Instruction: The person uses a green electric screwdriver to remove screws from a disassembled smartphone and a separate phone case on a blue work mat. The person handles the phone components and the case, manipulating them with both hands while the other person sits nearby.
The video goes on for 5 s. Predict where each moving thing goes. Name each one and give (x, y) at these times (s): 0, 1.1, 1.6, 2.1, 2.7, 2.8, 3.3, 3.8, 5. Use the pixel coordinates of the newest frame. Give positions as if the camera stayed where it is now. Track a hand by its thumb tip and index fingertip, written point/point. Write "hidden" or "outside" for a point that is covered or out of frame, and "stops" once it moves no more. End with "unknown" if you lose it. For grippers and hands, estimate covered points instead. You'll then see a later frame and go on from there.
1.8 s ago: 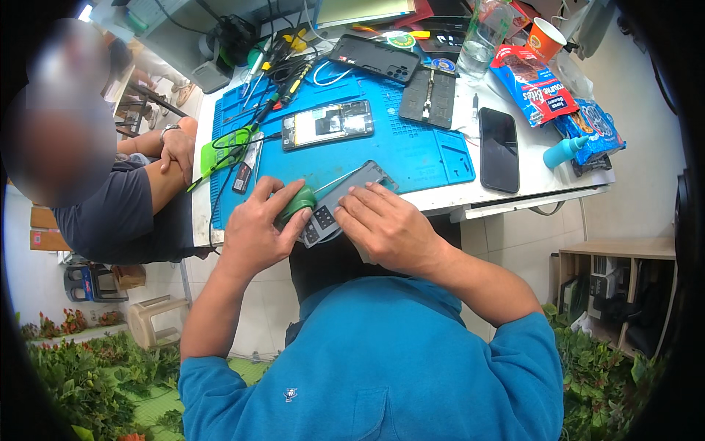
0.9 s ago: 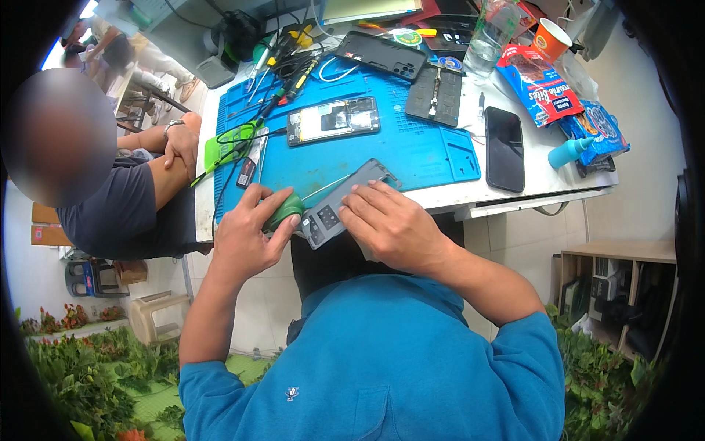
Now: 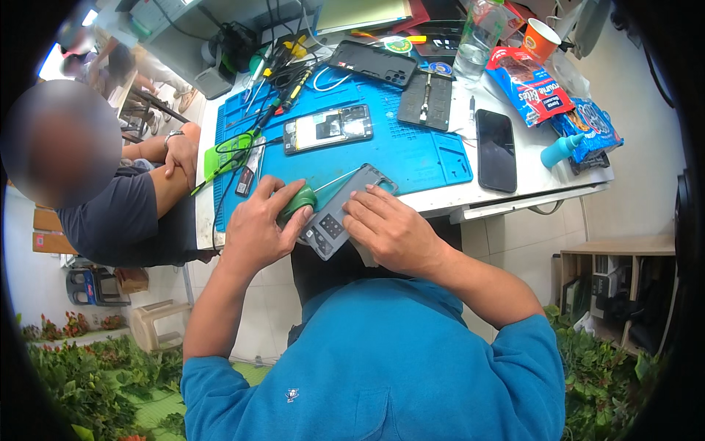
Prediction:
green electric screwdriver: (300, 203) (292, 199) (299, 202) (291, 208) (276, 254) stops
grey phone back cover: (349, 211) (361, 214) (397, 197) (395, 185) (375, 184) stops
left hand: (306, 211)/(300, 186) (298, 207)/(294, 180) (305, 213)/(301, 186) (295, 218)/(292, 190) (281, 263)/(275, 237) (282, 265)/(276, 239) (281, 263)/(275, 235) (285, 262)/(279, 235) (281, 265)/(273, 238)
right hand: (355, 234)/(349, 216) (374, 229)/(359, 220) (425, 201)/(412, 195) (398, 211)/(376, 166) (365, 213)/(338, 166) (353, 217)/(337, 165) (351, 212)/(340, 168) stops

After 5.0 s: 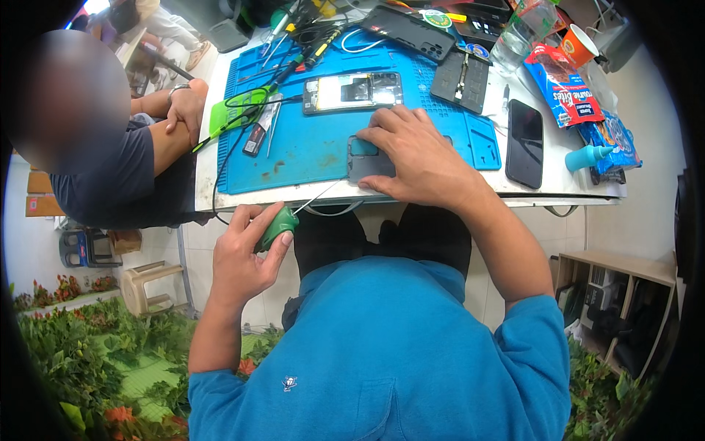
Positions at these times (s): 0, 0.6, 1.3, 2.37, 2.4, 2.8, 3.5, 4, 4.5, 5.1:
green electric screwdriver: (280, 225) (278, 223) (272, 214) (298, 267) (301, 270) (305, 282) (312, 283) (241, 221) (278, 200) (279, 199)
left hand: (287, 234)/(280, 204) (283, 236)/(280, 203) (275, 229)/(274, 195) (298, 287)/(315, 243) (299, 290)/(318, 247) (300, 303)/(322, 263) (306, 304)/(330, 264) (247, 238)/(250, 206) (284, 213)/(280, 183) (285, 212)/(281, 183)
right hand: (366, 183)/(361, 136) (367, 184)/(362, 135) (368, 183)/(362, 136) (408, 285)/(416, 279) (411, 291)/(420, 285) (418, 306)/(428, 303) (416, 313)/(424, 309) (481, 242)/(490, 247) (490, 154)/(487, 147) (455, 155)/(467, 118)

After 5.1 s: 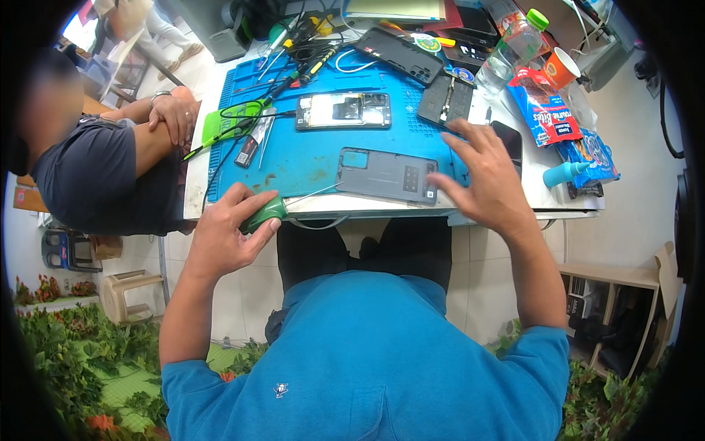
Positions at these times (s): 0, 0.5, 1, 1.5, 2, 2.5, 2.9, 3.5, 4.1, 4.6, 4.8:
right hand: (439, 173)/(450, 138) (376, 194)/(372, 146) (379, 195)/(364, 148) unknown

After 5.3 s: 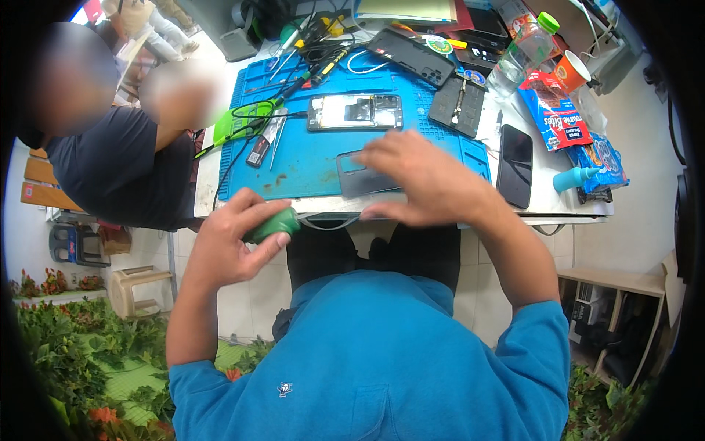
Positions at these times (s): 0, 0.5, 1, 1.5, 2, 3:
green electric screwdriver: (278, 224) (307, 285) (259, 224) (258, 208) (265, 204) (269, 209)
grey phone back cover: (388, 169) (388, 169) (388, 169) (388, 169) (387, 166) (363, 185)
left hand: (280, 237)/(282, 202) (298, 300)/(320, 267) (257, 240)/(266, 202) (262, 221)/(262, 190) (272, 214)/(270, 186) (275, 220)/(271, 193)
right hand: (368, 208)/(361, 165) (411, 313)/(420, 312) (483, 174)/(475, 162) (431, 179)/(429, 148) (356, 196)/(351, 151) (346, 190)/(368, 157)

